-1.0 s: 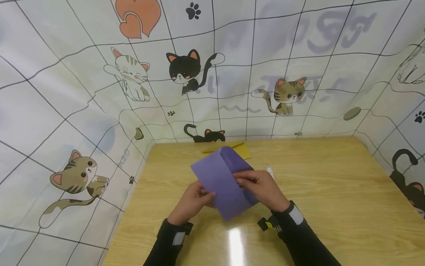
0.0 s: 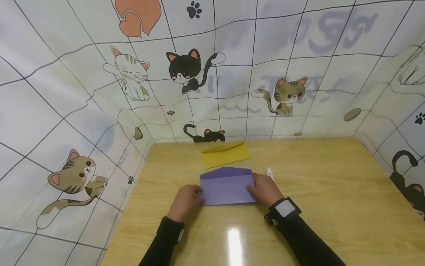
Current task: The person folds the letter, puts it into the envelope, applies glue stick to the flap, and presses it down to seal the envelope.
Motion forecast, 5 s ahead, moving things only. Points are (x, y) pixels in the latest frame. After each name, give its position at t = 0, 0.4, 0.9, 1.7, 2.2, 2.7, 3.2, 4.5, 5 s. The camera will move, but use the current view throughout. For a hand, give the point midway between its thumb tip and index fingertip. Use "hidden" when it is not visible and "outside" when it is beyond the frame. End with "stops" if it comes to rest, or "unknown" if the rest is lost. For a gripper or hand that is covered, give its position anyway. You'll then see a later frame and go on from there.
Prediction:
purple envelope: (227, 188) (228, 184) (223, 177) stops
white glue stick: (270, 175) (270, 178) (269, 182) (237, 188) (235, 194) (221, 184) (222, 184) (223, 183) (221, 180)
clear glue stick cap: hidden hidden hidden hidden (244, 193) hidden hidden (270, 182) (270, 182)
left hand: (205, 196) (220, 200) (219, 187) (242, 189) (241, 200) (225, 191) (232, 183) (235, 181) (234, 178)
right hand: (250, 182) (259, 177) (270, 175) (245, 186) (241, 193) (259, 171) (271, 183) (240, 183) (239, 186)

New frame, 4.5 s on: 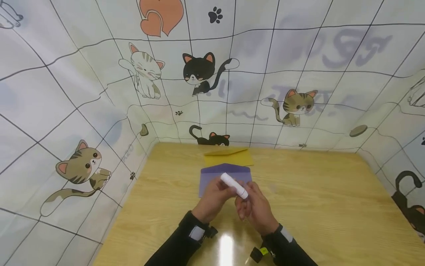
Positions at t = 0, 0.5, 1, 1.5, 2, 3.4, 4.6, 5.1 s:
white glue stick: (234, 185) (232, 182) (232, 182) (231, 167) (232, 170) (223, 170) (235, 171) (232, 170)
left hand: (240, 186) (239, 182) (236, 180) (223, 195) stops
right hand: (245, 188) (245, 191) (235, 182) (235, 166) (235, 169) (227, 170) (237, 171) (232, 170)

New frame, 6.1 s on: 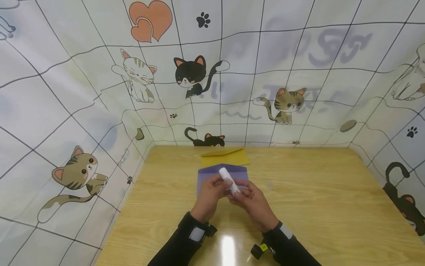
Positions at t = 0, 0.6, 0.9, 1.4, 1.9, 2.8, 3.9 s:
white glue stick: (229, 181) (228, 180) (227, 181) (230, 180) (234, 182) (257, 183) (264, 185)
left hand: (235, 180) (233, 178) (233, 180) (234, 181) (237, 180) (219, 166) (220, 187)
right hand: (236, 187) (238, 189) (234, 193) (238, 192) (241, 191) (257, 186) (234, 183)

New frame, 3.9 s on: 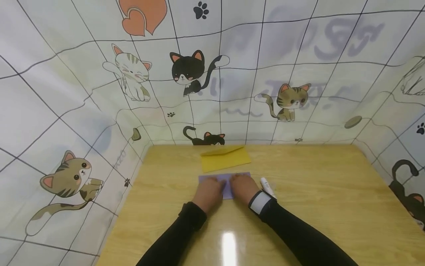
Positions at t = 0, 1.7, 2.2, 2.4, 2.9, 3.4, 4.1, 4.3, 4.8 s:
white glue stick: (267, 187) (267, 187) (267, 187) (267, 187) (267, 187) (267, 187) (267, 187) (268, 189) (250, 193)
left hand: (221, 189) (227, 184) (225, 188) (225, 189) (229, 187) (230, 187) (241, 198) (257, 200) (258, 193)

